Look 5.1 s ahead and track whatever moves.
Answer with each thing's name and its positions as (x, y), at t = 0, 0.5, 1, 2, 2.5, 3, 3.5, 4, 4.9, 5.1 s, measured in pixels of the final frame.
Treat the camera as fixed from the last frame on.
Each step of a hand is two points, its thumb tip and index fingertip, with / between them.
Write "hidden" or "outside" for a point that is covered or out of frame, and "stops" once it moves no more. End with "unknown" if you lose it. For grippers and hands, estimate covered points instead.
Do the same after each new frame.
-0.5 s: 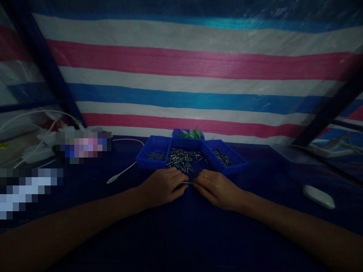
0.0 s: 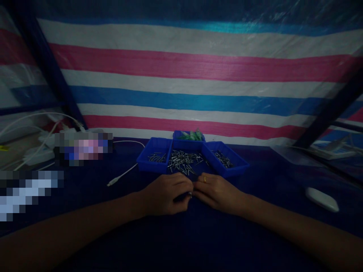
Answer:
small silver screw: (191, 193) (191, 186) (191, 183) (191, 180) (191, 180) (193, 185) (187, 185) (190, 181) stops
left hand: (188, 194)/(193, 193) (190, 190)/(187, 189) (185, 185)/(183, 187) (182, 183)/(180, 185) (184, 182)/(180, 185) (190, 189)/(193, 187) (185, 189)/(187, 186) (186, 184)/(185, 184) (185, 184)/(181, 186) (187, 185)/(182, 186)
right hand: (194, 191)/(193, 190) (195, 189)/(193, 190) (197, 187)/(197, 186) (200, 184)/(197, 183) (199, 183)/(198, 184) (196, 187)/(193, 189) (195, 189)/(193, 185) (198, 183)/(196, 184) stops

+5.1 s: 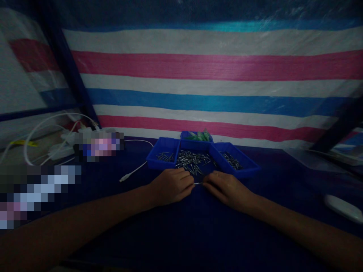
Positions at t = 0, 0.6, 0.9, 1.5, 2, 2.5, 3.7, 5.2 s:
small silver screw: hidden hidden hidden hidden hidden hidden (198, 177) (197, 186)
left hand: (194, 186)/(188, 187) (192, 183)/(187, 185) (191, 183)/(187, 185) (191, 181)/(187, 184) (189, 177)/(188, 178) (188, 183)/(186, 185) (190, 187)/(191, 186) (194, 188)/(190, 187)
right hand: (205, 185)/(203, 187) (205, 183)/(204, 185) (205, 184)/(203, 185) (206, 183)/(205, 186) (205, 197)/(202, 197) (208, 177)/(212, 148) (205, 185)/(201, 186) (203, 186)/(202, 187)

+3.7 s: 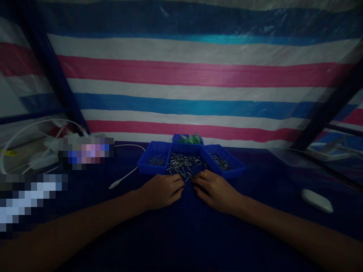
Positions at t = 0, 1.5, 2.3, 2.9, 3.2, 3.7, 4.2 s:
small silver screw: (190, 180) (189, 188) (188, 195) (190, 192) (188, 191) stops
left hand: (182, 190)/(183, 189) (186, 191)/(182, 190) (187, 196)/(190, 195) (188, 195)/(185, 193) (185, 193)/(183, 194) (185, 193)/(182, 193) (184, 192)/(186, 192)
right hand: (196, 188)/(193, 189) (195, 189)/(194, 190) (193, 194)/(192, 193) (192, 193)/(192, 196) (194, 190)/(194, 192) (193, 191)/(193, 191) (191, 191)/(191, 193)

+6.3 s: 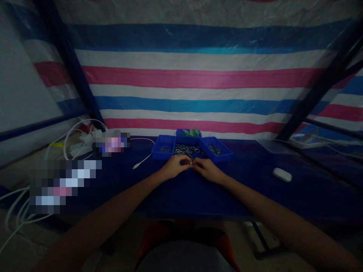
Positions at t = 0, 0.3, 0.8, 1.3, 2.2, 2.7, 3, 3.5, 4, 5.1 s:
left hand: (191, 165)/(193, 163) (190, 164)/(192, 162) (190, 164)/(189, 165) (190, 163)/(190, 163) (188, 160)/(189, 159) (161, 147)/(160, 147) (162, 145)/(160, 145) (190, 164)/(187, 164) (188, 166)/(187, 167) (188, 167)/(189, 165)
right hand: (192, 166)/(192, 169) (192, 166)/(192, 168) (194, 164)/(194, 166) (192, 168)/(194, 170) (193, 163)/(192, 159) (194, 164)/(193, 161) (196, 161)/(196, 162) (196, 163)/(196, 165) (195, 165)/(195, 168) (192, 168)/(193, 169)

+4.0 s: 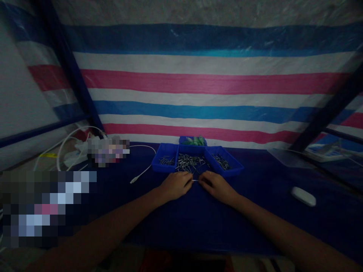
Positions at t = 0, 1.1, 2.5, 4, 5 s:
left hand: (192, 181)/(190, 182) (192, 183)/(194, 181) (196, 185)/(198, 185) (193, 182)/(193, 182) (196, 187)/(195, 187)
right hand: (200, 181)/(200, 183) (196, 185)/(198, 186) (201, 185)/(201, 190) (203, 182)/(203, 187) (202, 188)/(199, 186)

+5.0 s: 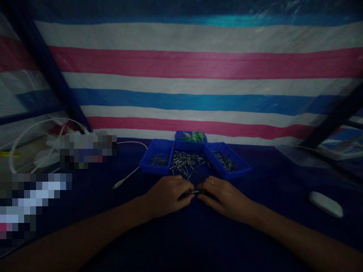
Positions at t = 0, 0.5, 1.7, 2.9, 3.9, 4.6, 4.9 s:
left hand: (193, 196)/(191, 195) (193, 194)/(190, 192) (190, 188)/(188, 190) (191, 199)/(192, 197) (189, 188)/(187, 188) (190, 189)/(187, 190) (190, 195)/(188, 196)
right hand: (200, 197)/(196, 193) (201, 192)/(202, 197) (203, 189)/(201, 191) (201, 198)/(197, 195) (203, 187)/(200, 188) (203, 188)/(198, 189) (203, 192)/(197, 193)

